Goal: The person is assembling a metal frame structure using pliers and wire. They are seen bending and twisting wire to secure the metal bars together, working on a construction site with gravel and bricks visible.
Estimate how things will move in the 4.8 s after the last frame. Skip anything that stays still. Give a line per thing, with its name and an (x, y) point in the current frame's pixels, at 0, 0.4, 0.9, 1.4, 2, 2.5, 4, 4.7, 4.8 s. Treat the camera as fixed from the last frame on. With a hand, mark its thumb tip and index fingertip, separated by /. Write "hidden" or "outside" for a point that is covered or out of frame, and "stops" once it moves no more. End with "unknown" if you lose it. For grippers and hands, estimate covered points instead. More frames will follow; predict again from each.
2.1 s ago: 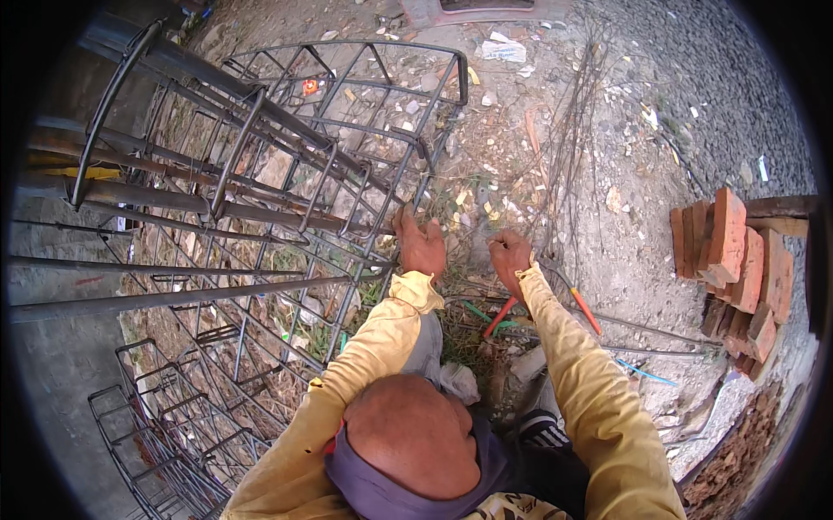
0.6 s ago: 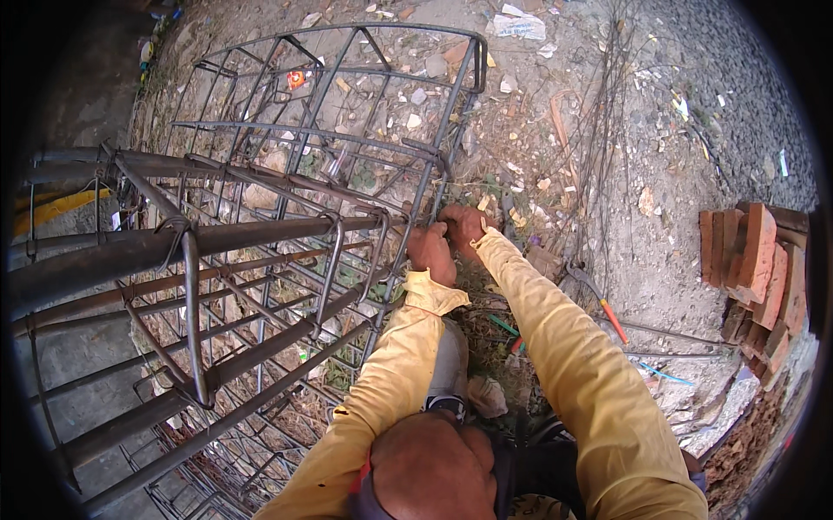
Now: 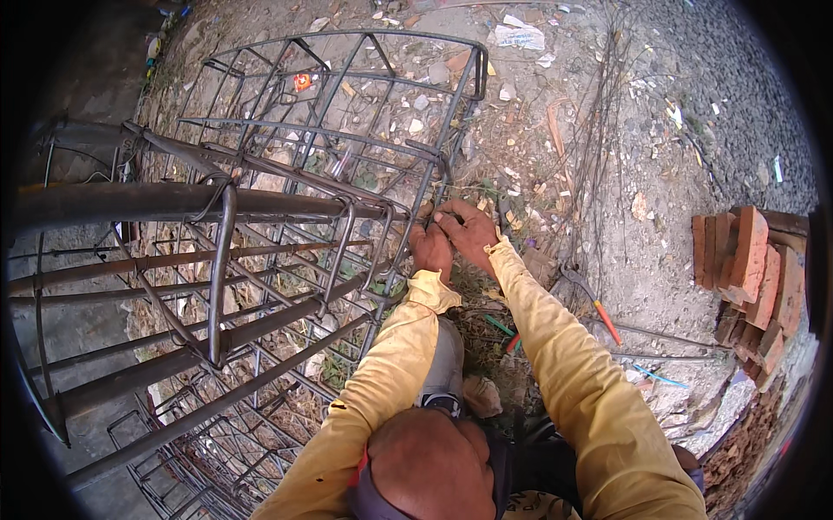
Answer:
orange-handled pliers: (595, 300) (595, 300) (595, 300) (595, 300) (595, 300) (595, 300) (533, 283) (502, 243) (495, 243)
short piece of thin tie wire: (433, 218) (445, 225) (448, 229) (439, 223) (438, 220) (437, 219) hidden hidden hidden
left hand: (436, 216)/(432, 205) (430, 214)/(423, 210) (432, 216)/(426, 209) (430, 216)/(424, 207) (426, 212)/(429, 208) (433, 221)/(426, 215) (526, 290)/(536, 282) (448, 237)/(471, 233) (454, 238)/(473, 234)
right hand: (439, 218)/(439, 214) (447, 226)/(446, 230) (452, 237)/(458, 223) (446, 226)/(441, 216) (445, 218)/(443, 209) (436, 222)/(437, 222) (529, 316)/(531, 308) (507, 277)/(497, 247) (501, 274)/(489, 247)

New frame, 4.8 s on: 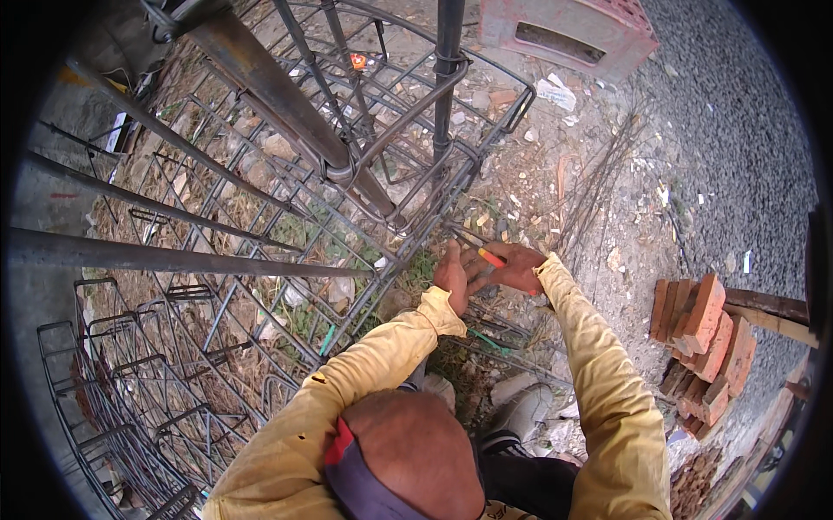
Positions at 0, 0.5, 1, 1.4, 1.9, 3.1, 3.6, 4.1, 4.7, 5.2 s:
left hand: (453, 239)/(466, 244) (463, 245)/(469, 245) (460, 247)/(466, 247) (449, 246)/(455, 247) (462, 251)/(468, 248) (410, 242)/(446, 240) (467, 247)/(479, 259) (477, 237)/(493, 255) (483, 235)/(493, 253) (490, 231)/(497, 242)
right hand: (489, 279)/(482, 255) (506, 261)/(496, 243) (498, 263)/(495, 241) (484, 285)/(485, 263) (505, 278)/(499, 235) (491, 285)/(500, 248) (484, 263)/(475, 278) (478, 288)/(479, 286) (482, 279)/(482, 273) (504, 271)/(511, 244)

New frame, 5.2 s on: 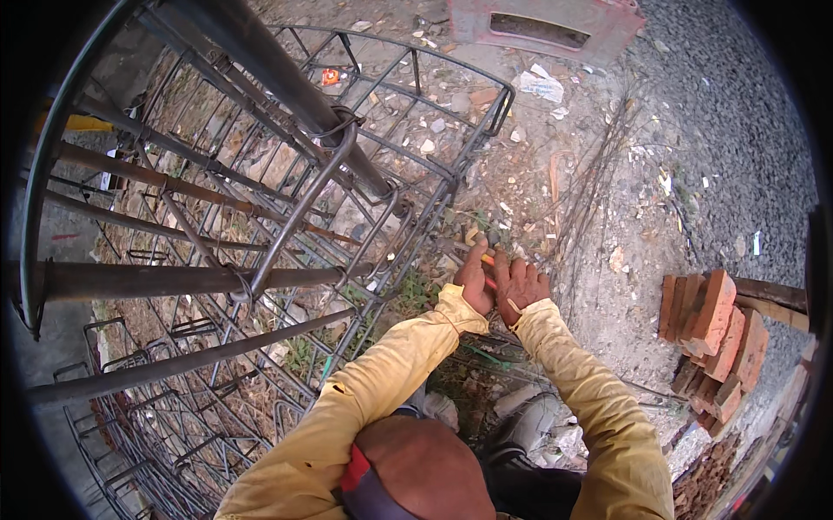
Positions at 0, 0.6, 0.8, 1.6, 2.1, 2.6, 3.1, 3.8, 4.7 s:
orange-handled pliers: (485, 263) (480, 274) (483, 269) (481, 275) (475, 279) (476, 279) (529, 264) stops
short piece of thin tie wire: hidden hidden hidden (442, 244) (436, 250) (441, 254) (456, 255) (448, 263) (450, 278)
left hand: (481, 242)/(489, 253) (476, 253)/(488, 268) (474, 246)/(491, 259) (469, 317)/(460, 299) (439, 268)/(429, 259) (442, 253)/(443, 267) (448, 253)/(453, 259) (447, 257)/(457, 256) (449, 308)/(456, 309)
right hand: (498, 283)/(503, 254) (481, 300)/(485, 292) (496, 290)/(500, 261) (491, 276)/(484, 303) (480, 295)/(471, 291) (487, 291)/(481, 290) (535, 297)/(547, 294) (447, 251)/(450, 256) (445, 256)/(447, 257)

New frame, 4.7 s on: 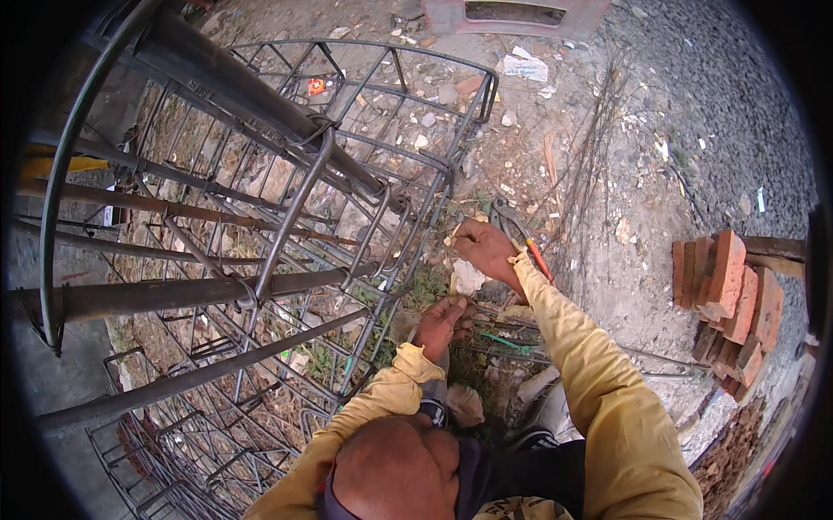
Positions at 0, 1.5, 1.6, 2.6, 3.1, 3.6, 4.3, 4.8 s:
short piece of thin tie wire: (458, 270) (473, 207) (468, 205) (444, 202) (447, 200) (443, 199) (446, 210) (450, 200)
left hand: (460, 300)/(467, 300) (459, 230)/(437, 212) (459, 228)/(437, 210) (449, 218)/(426, 196) (452, 214)/(439, 189) (445, 212)/(431, 192) (445, 226)/(440, 206) (452, 224)/(443, 201)
right hand: (450, 249)/(453, 250) (502, 206)/(503, 207) (497, 204)/(499, 205) (456, 202)/(452, 199) (456, 200)/(449, 198) (453, 198)/(449, 195) (451, 213)/(450, 199) (458, 221)/(460, 211)

